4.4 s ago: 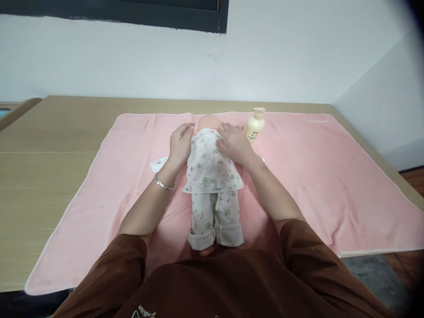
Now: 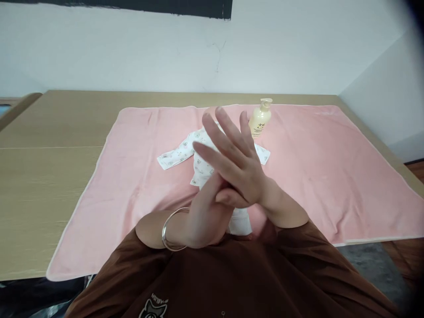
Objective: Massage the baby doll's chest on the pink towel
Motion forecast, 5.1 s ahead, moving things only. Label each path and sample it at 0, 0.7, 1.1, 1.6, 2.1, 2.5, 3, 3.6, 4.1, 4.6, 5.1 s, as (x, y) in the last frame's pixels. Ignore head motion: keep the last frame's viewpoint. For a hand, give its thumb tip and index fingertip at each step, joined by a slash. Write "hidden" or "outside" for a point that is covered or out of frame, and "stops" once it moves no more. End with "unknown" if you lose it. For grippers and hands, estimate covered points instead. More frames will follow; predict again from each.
baby doll in patterned white pajamas: (211, 172) (219, 169) stops
right hand: (192, 197)/(176, 149) (209, 143)/(206, 134) (205, 154)/(197, 144) (203, 152)/(196, 144) (206, 149)/(199, 140) (220, 131)/(223, 131) (219, 133)/(226, 128) (220, 134)/(223, 129) (220, 134)/(225, 129) (219, 140)/(225, 132) (220, 135)/(225, 128)

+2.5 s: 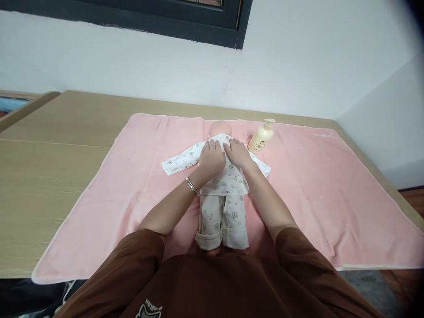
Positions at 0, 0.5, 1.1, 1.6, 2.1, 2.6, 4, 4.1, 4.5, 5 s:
right hand: (225, 144)/(228, 144) (224, 145)/(230, 142) (225, 147)/(228, 142) (224, 146)/(229, 142) (224, 152)/(229, 145) (224, 147)/(230, 141) (225, 145)/(227, 144) (224, 145)/(227, 144) (224, 145)/(228, 140) (224, 150)/(225, 141)

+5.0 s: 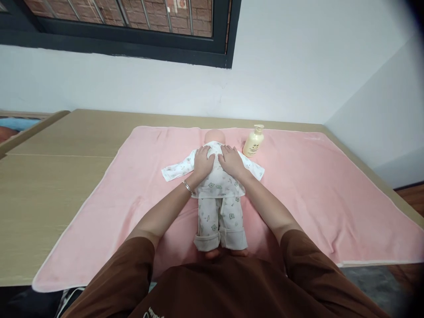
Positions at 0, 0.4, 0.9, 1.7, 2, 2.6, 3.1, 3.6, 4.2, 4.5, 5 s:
right hand: (219, 155)/(221, 147) (219, 153)/(223, 147) (219, 154)/(223, 148) (220, 151)/(224, 147) (220, 152)/(223, 146) (220, 155)/(223, 155) (219, 154)/(224, 147) (219, 153)/(224, 148) (218, 160)/(222, 152) stops

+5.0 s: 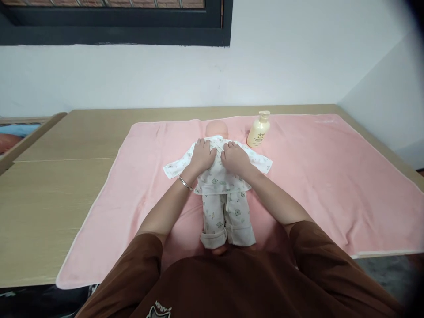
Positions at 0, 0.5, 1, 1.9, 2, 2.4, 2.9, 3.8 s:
right hand: (223, 152)/(224, 146) (222, 150)/(225, 142) (223, 147)/(226, 140) (223, 152)/(224, 141) (225, 149)/(225, 140) stops

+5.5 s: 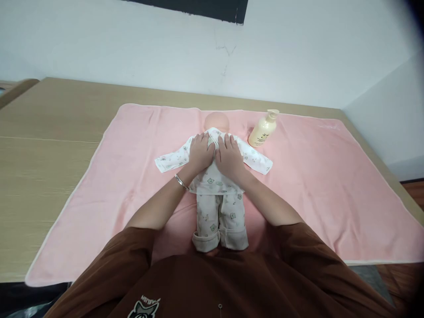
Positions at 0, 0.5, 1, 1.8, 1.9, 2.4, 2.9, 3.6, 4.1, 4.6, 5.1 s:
left hand: (210, 143)/(208, 134) (217, 149)/(213, 137) (211, 143)/(210, 135) (213, 147)/(208, 135) (213, 146)/(207, 134) (215, 148)/(210, 136) (218, 151)/(215, 138) (191, 129)/(192, 118) (198, 127)/(201, 116) (243, 99)/(254, 103) (241, 101)/(250, 107)
right hand: (218, 150)/(219, 136) (220, 145)/(222, 133) (220, 153)/(219, 139) (222, 146)/(225, 136) (219, 150)/(219, 138) (223, 144)/(226, 134) (223, 141)/(223, 134) (211, 154)/(212, 137) (209, 158)/(207, 143) (268, 124)/(271, 102) (263, 127)/(267, 109)

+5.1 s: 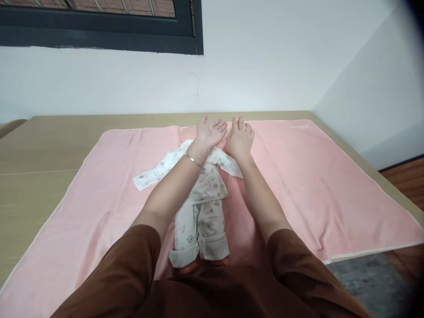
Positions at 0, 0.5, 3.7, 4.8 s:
left hand: (208, 115)/(220, 119) (183, 140)/(197, 137) (166, 166)/(166, 140) (175, 149)/(184, 147)
right hand: (232, 135)/(233, 118) (226, 133)/(231, 113) (158, 235)/(124, 205) (196, 159)/(200, 146)

